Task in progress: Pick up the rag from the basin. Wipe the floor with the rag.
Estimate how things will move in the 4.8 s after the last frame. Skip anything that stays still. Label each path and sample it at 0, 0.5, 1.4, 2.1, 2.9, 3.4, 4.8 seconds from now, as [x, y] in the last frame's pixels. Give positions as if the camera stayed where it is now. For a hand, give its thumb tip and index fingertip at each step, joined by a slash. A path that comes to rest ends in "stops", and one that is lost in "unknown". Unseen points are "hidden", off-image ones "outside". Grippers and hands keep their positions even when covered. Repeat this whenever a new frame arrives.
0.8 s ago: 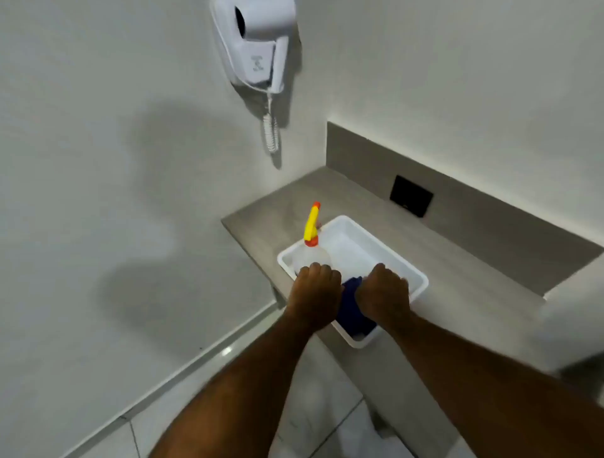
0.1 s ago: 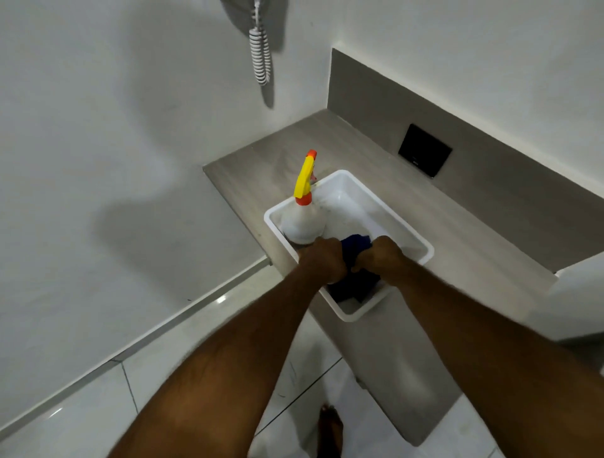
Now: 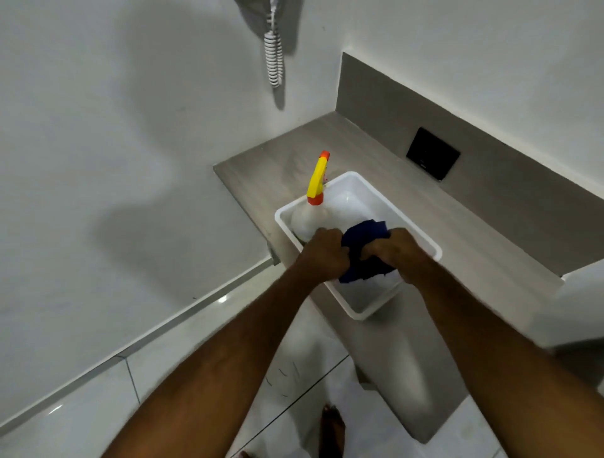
blue rag: [365, 251] [238, 340] [297, 371] [287, 360] [281, 396] [282, 403] [252, 370]
left hand: [346, 248]/[344, 250] [190, 338]/[175, 313] [242, 414]/[228, 378] stops
right hand: [358, 256]/[366, 249] [236, 343]/[236, 325] [289, 382]/[297, 365] [282, 371]/[282, 354] [283, 416]/[274, 396] [286, 420]/[276, 404] [256, 387]/[246, 374]

